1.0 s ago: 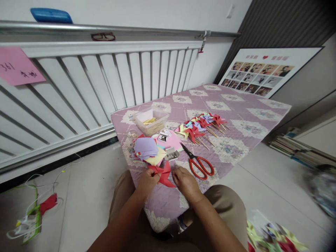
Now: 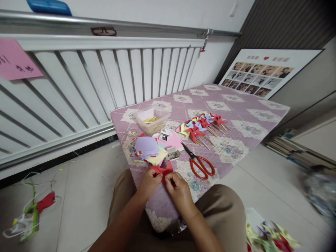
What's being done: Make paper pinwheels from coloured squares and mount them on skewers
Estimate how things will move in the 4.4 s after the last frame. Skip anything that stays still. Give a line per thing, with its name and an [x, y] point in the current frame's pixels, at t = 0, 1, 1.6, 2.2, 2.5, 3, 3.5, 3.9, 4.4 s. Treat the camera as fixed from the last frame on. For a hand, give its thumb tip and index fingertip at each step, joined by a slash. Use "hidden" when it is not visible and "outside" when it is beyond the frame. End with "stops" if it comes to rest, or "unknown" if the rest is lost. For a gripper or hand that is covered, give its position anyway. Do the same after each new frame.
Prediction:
right hand: [169, 179]/[166, 182] [163, 176]/[163, 180] [164, 177]/[163, 182] [164, 177]/[164, 181] [163, 176]/[169, 179] [162, 177]/[162, 173] [163, 177]/[163, 177] stops

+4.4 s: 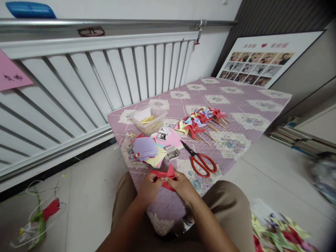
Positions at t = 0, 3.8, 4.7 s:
wooden skewer: hidden [158, 122] [179, 170]
left hand: [162, 178]/[167, 176] [160, 177]/[161, 177] [156, 172]/[156, 174]
right hand: [164, 178]/[162, 177] [158, 127]/[159, 134] [181, 181]/[176, 188]

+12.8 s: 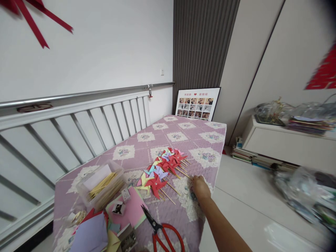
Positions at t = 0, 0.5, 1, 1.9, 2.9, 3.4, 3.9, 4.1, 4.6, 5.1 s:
purple paper square: [90, 235] [90, 235] [90, 235] [90, 235] [90, 235] [91, 232] [54, 235] [64, 250] outside outside
right hand: [196, 182]/[194, 182] [195, 180]/[195, 177] [184, 201]/[185, 192] outside outside outside outside outside outside outside

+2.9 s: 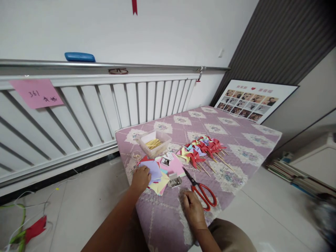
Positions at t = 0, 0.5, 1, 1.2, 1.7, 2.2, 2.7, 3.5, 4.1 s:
purple paper square: [151, 171] [150, 171] [140, 161] [151, 170] [159, 183] [166, 189] [169, 201] [165, 203] [163, 197]
left hand: [150, 174]/[150, 173] [144, 167]/[145, 169] [135, 166]/[138, 168] [144, 174]/[142, 175] [152, 188]/[150, 188] [161, 197]/[161, 198] [162, 199]/[164, 198] [158, 198]/[158, 193] [158, 197]/[159, 194]
right hand: [184, 194]/[183, 197] [184, 194]/[182, 196] [184, 194]/[183, 196] [184, 195]/[183, 197] [184, 199]/[183, 195] [175, 213]/[176, 198] [175, 218]/[172, 216] [193, 213]/[191, 215] [174, 228]/[171, 216]

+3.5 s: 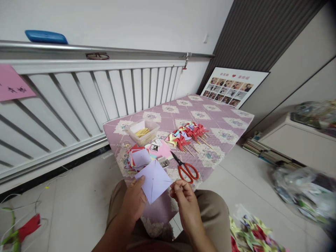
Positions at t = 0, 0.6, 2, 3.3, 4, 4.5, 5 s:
purple paper square: [154, 180] [151, 175] [165, 172] [150, 181] [148, 179] [151, 178] [155, 181]
red-handled scissors: [183, 167] [183, 167] [183, 167] [183, 167] [183, 170] [188, 193] [172, 193]
left hand: [146, 175]/[146, 172] [146, 174]/[147, 172] [158, 184]/[157, 178] [150, 179]/[150, 177] [147, 176]/[147, 176] [149, 175]/[150, 174] [154, 180]/[156, 176]
right hand: [176, 183]/[175, 185] [161, 196]/[158, 188] [171, 183]/[172, 187] [170, 185]/[171, 186] [183, 176]/[184, 174] [183, 190]/[181, 185] [161, 192]/[166, 189]

